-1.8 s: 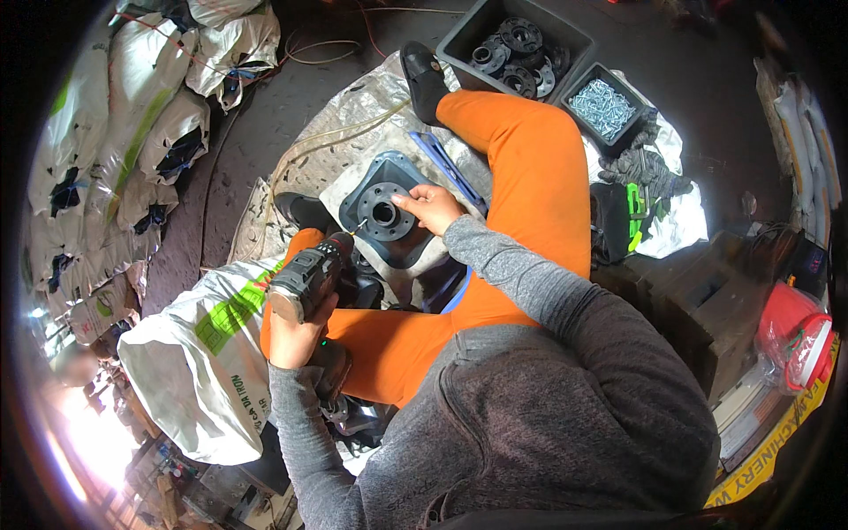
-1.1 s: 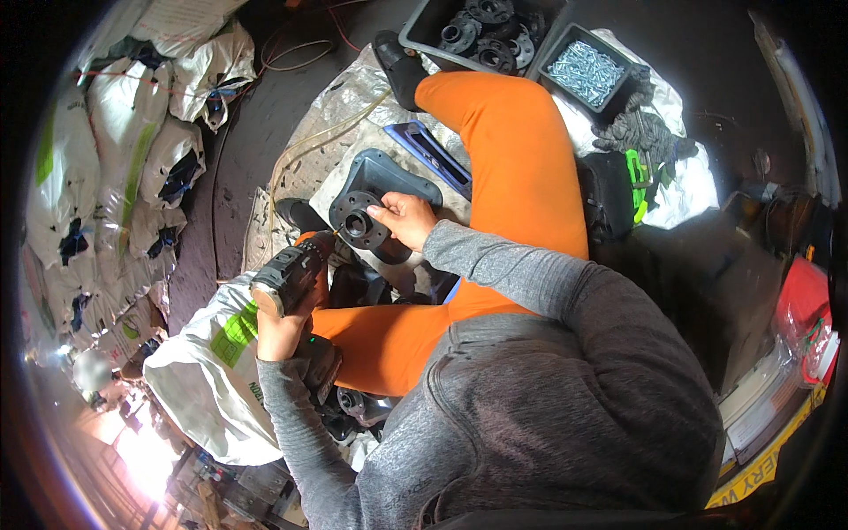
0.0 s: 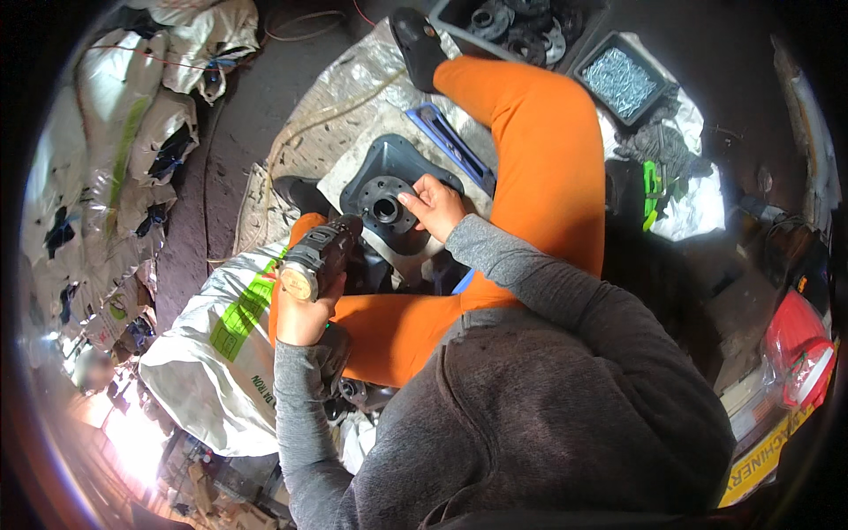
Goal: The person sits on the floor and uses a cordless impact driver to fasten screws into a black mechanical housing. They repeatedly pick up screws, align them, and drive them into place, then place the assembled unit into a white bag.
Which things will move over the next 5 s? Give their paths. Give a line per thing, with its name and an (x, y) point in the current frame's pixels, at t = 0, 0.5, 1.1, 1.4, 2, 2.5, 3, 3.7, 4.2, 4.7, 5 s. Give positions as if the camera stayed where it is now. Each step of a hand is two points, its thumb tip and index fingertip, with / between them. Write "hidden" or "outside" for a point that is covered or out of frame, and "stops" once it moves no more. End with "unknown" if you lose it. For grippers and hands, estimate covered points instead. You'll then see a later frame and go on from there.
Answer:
cordless impact driver: (318, 260) (375, 352) (416, 348) (416, 348) (416, 348) (414, 348) (372, 354) (386, 343) (387, 344) (371, 348) (359, 358)
handful of silver screws: hidden hidden hidden hidden hidden (454, 207) (434, 223) (420, 222) (412, 227) (419, 229) (522, 173)
left hand: (338, 285)/(331, 261) (391, 361)/(366, 327) (424, 222)/(366, 167) (419, 215)/(384, 165) (421, 211)/(381, 164) (420, 385)/(393, 347) (405, 373)/(356, 328) (421, 355)/(371, 312) (418, 356)/(370, 315) (398, 366)/(363, 330) (360, 352)/(345, 335)
right hand: (400, 199)/(412, 199) (409, 177)/(416, 181) (423, 168)/(424, 175) (424, 173)/(422, 176) (423, 174)/(421, 175) (447, 193)/(432, 175) (430, 218)/(407, 197) (415, 221)/(399, 204) (409, 226)/(399, 211) (413, 220)/(400, 209) (522, 183)/(500, 151)

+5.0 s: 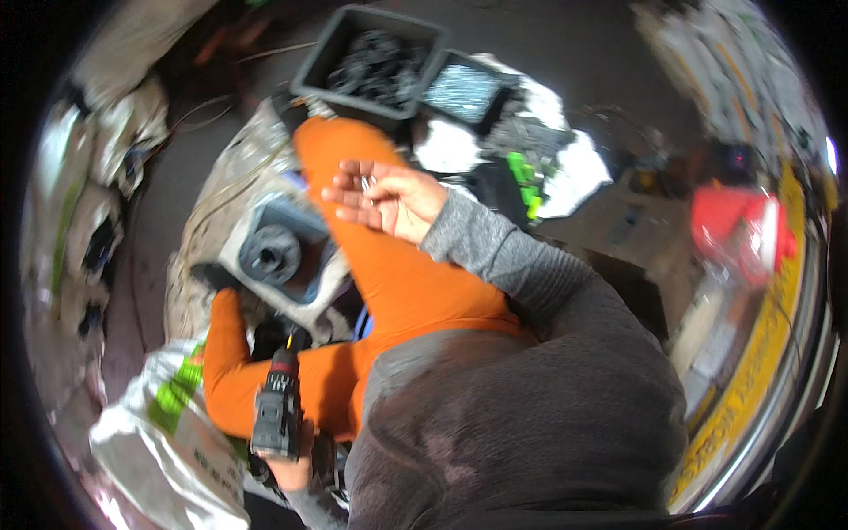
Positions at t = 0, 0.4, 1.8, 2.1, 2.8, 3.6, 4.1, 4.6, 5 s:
cordless impact driver: (280, 408) (309, 395) (267, 419) (284, 409) (279, 401) (239, 360) (239, 339) (243, 325) (247, 319)
handful of silver screws: (367, 183) (570, 138) (375, 175) (320, 268) (323, 301) hidden hidden hidden hidden
left hand: (280, 403)/(262, 388) (233, 253)/(215, 241) (304, 424)/(250, 379) (326, 426)/(274, 377) (312, 416)/(275, 381) (264, 378)/(253, 363) (260, 361)/(250, 340) (266, 354)/(249, 321) (271, 347)/(254, 310)
right hand: (369, 192)/(343, 169) (567, 124)/(566, 113) (379, 161)/(352, 148) (312, 257)/(301, 254) (322, 293)/(314, 303) (309, 232)/(304, 230) (300, 242)/(301, 240) (293, 253)/(297, 256) (295, 257)/(298, 259)

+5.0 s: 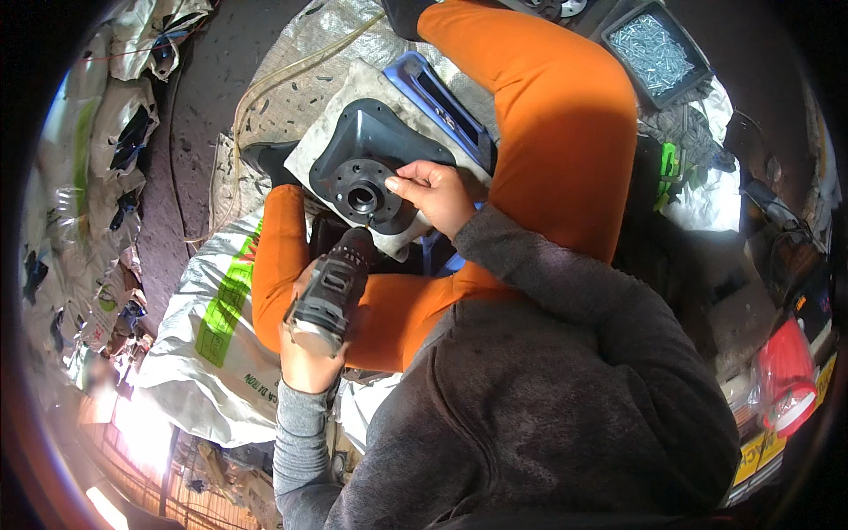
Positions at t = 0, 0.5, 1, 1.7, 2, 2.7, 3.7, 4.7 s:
cordless impact driver: (331, 291) (359, 354) (373, 349) (383, 355) (328, 315) (350, 279) (309, 343) (333, 394)
handful of silver screws: hidden (438, 182) (419, 215) hidden hidden hidden hidden hidden
left hand: (357, 318)/(339, 276) (390, 361)/(361, 323) (406, 356)/(363, 308) (401, 343)/(376, 308) (353, 316)/(338, 294) (377, 306)/(346, 249) (304, 287)/(293, 261) (358, 378)/(340, 360)
right hand: (390, 184)/(391, 182) (422, 174)/(406, 150) (418, 207)/(394, 178) (420, 192)/(409, 176) (400, 184)/(395, 160) (389, 207)/(394, 178) (384, 184)/(390, 146) (648, 49)/(649, 49)

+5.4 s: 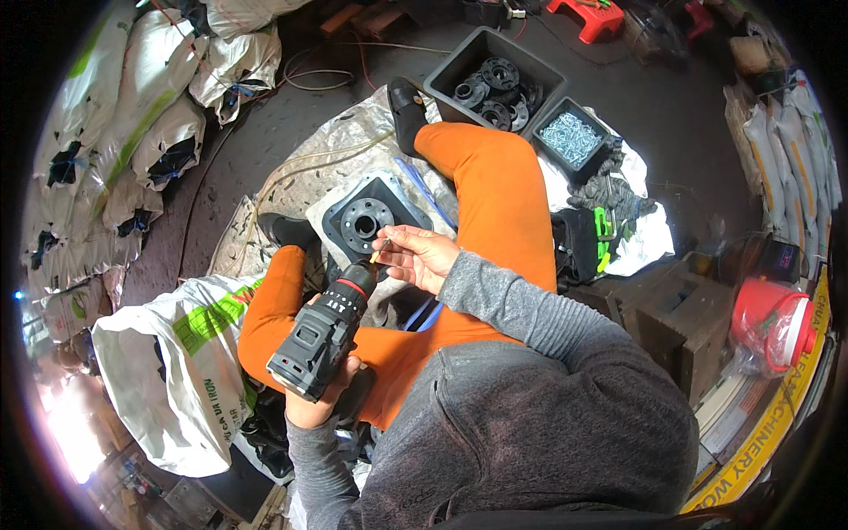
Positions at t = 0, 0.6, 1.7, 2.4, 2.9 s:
cordless impact driver: (322, 337) (324, 311) (325, 231) (373, 362) (338, 463)
black housing with round flange: (371, 223) (371, 223) (372, 230) (371, 221) (251, 428)
left hand: (351, 360)/(332, 333) (350, 342)/(326, 298) (336, 266)/(330, 235) (383, 390)/(353, 341) (256, 449)/(251, 437)
right hand: (391, 230)/(381, 235) (387, 234)/(378, 233) (380, 252)/(385, 233) (383, 225)/(387, 208) (268, 412)/(230, 389)

